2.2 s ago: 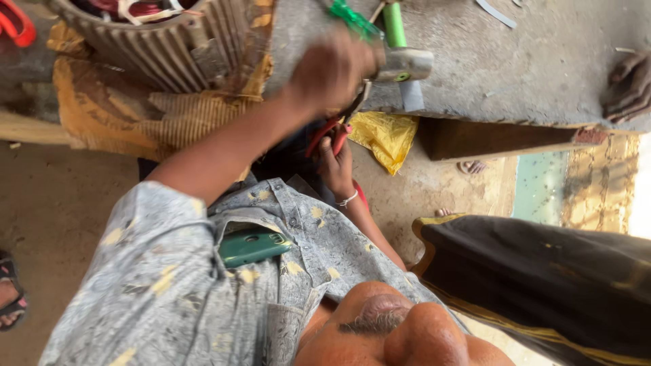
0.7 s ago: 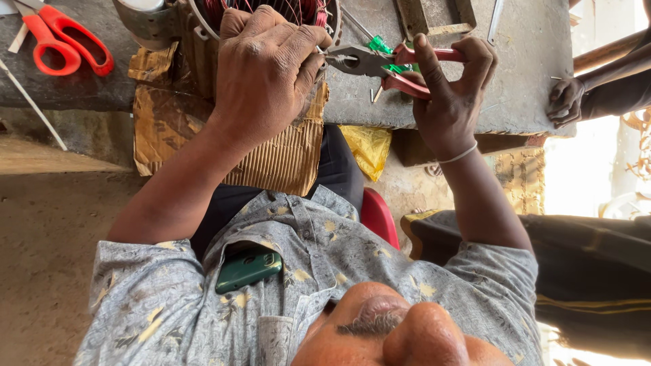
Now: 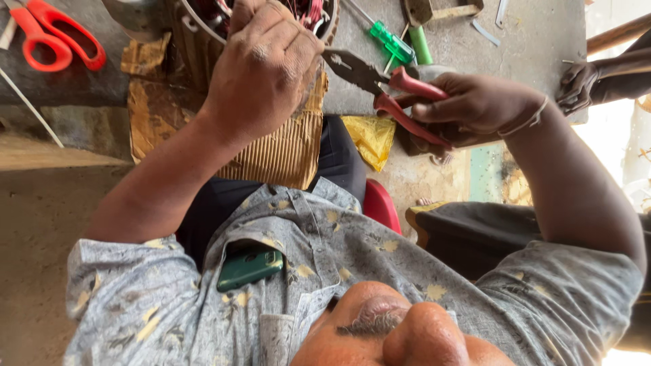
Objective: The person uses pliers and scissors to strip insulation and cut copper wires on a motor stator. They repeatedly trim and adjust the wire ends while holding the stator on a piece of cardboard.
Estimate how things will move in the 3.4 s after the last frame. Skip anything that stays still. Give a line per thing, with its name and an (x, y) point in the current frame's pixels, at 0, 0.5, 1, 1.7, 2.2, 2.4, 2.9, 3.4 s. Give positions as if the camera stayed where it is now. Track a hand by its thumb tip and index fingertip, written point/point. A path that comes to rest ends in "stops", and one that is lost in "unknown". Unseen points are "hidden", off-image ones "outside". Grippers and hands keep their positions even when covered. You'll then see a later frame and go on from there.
red-handled pliers: (387, 87) (406, 62) (396, 62) (401, 80) (399, 72) (393, 86) (401, 83) (393, 84)
right hand: (406, 126)/(385, 102) (421, 85)/(444, 39) (420, 66)/(423, 36) (410, 110)/(420, 60) (409, 86)/(423, 47) (399, 117)/(391, 93) (408, 110)/(430, 61) (408, 101)/(418, 59)

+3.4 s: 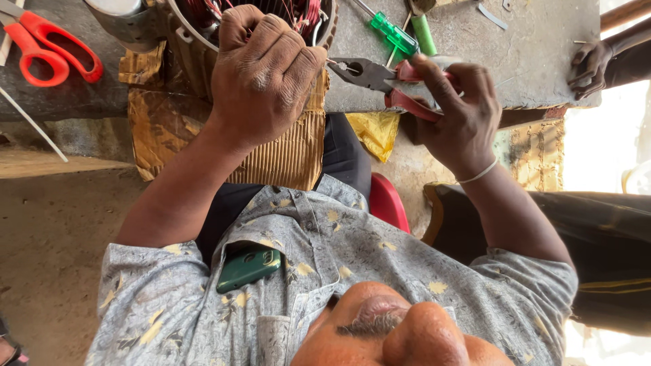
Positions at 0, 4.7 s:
red-handled pliers: (395, 83) (367, 33)
left hand: (307, 59)/(313, 53) (349, 63)/(351, 57)
right hand: (410, 100)/(420, 58) (368, 85)/(372, 72)

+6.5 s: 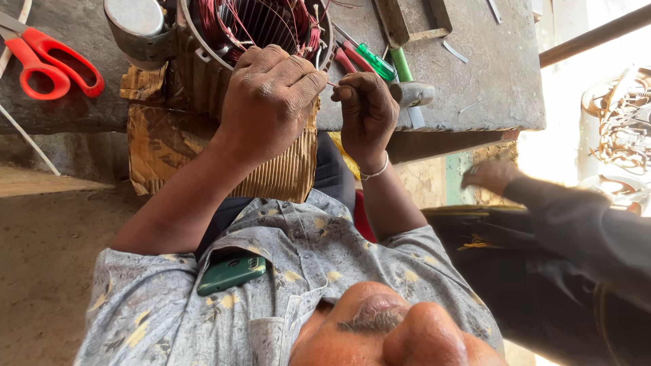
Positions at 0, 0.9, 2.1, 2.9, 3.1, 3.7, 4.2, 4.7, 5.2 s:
copper wire lead with white sleeve: (332, 84) (332, 85) (330, 86) (328, 84) (327, 83) (319, 80) (304, 78) (301, 59) (282, 67)
left hand: (313, 93)/(319, 84) (311, 92)/(318, 83) (311, 93)/(320, 81) (315, 91)/(328, 61) (311, 87)/(324, 61) (309, 86)/(298, 70) (300, 88)/(287, 72) (281, 61)/(272, 67) (276, 72)/(264, 66)
right hand: (342, 86)/(342, 83) (343, 86)/(346, 84) (335, 89)/(340, 86) (320, 85)/(331, 82) (321, 95)/(334, 80) (337, 91)/(324, 74) (336, 82)/(311, 64) (311, 64)/(311, 59) (292, 72)/(296, 62)

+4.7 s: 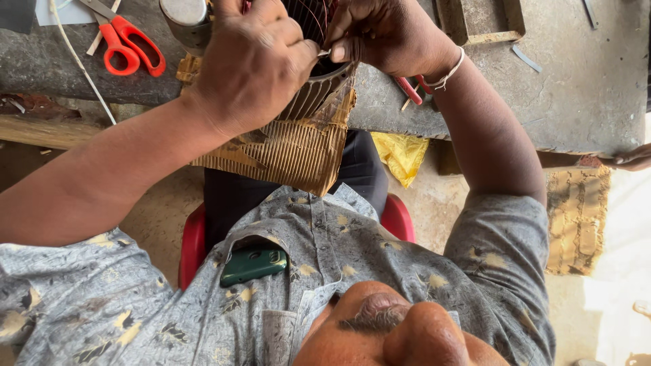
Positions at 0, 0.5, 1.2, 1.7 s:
copper wire lead with white sleeve: (323, 54) (303, 61) (307, 58) hidden
left hand: (302, 54)/(295, 59) (297, 65)/(286, 58) (291, 59)/(293, 56) (279, 70)/(264, 61)
right hand: (333, 59)/(334, 54) (313, 66)/(318, 56) (314, 63)/(320, 53) (315, 74)/(322, 56)

